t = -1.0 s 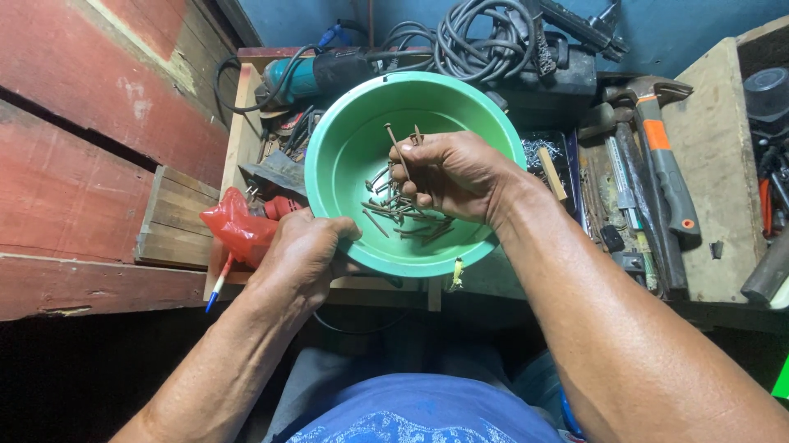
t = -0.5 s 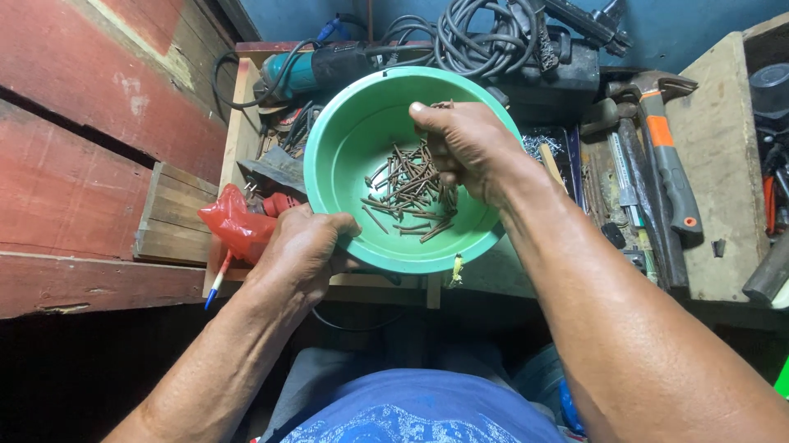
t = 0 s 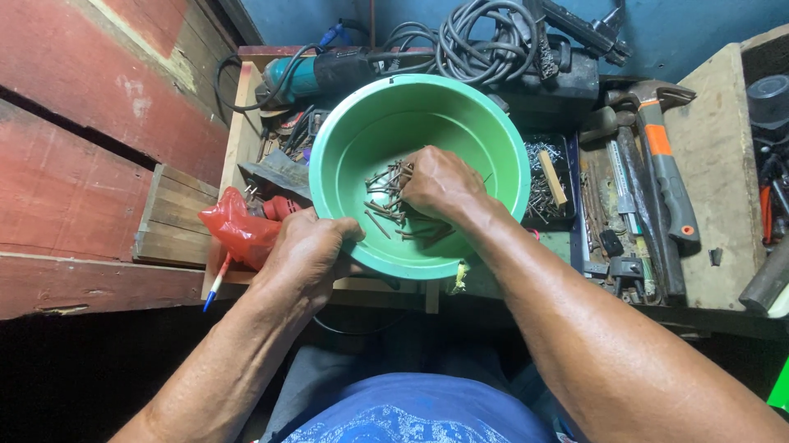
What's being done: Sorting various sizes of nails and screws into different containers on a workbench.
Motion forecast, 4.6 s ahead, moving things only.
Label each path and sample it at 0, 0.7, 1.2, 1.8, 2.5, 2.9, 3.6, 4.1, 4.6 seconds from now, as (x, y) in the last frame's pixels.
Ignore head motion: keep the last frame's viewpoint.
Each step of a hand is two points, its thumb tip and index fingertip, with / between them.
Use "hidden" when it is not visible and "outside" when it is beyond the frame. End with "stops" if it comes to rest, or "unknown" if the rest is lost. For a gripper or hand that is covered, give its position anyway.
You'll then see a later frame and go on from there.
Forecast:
green plastic basin: (420, 176) (421, 181) (422, 184) (416, 178) (401, 167) (401, 168) (416, 162) (405, 168) (403, 170)
handful of rusty nails: (423, 136) (399, 162) (409, 136) (468, 112) (540, 206) (532, 195) hidden hidden hidden
left hand: (361, 229)/(365, 217) (362, 234)/(365, 222) (361, 236)/(367, 225) (358, 230)/(363, 222) (347, 225)/(350, 212) (350, 226)/(352, 214) (357, 217)/(364, 208) (345, 221)/(350, 215) (341, 227)/(350, 217)
right hand: (412, 188)/(405, 183) (409, 174)/(406, 174) (397, 158)/(394, 154) (467, 94)/(452, 92) (541, 182)/(534, 184) (559, 175)/(557, 170) (446, 159)/(436, 152) (440, 156)/(438, 160) (434, 154)/(431, 155)

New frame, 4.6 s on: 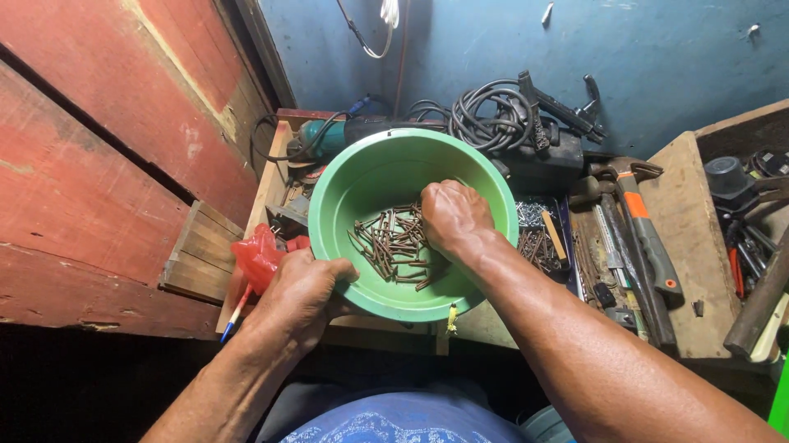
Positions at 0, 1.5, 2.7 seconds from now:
right hand: (439, 212)/(436, 212) (397, 226)/(406, 221) (398, 227)/(404, 229)

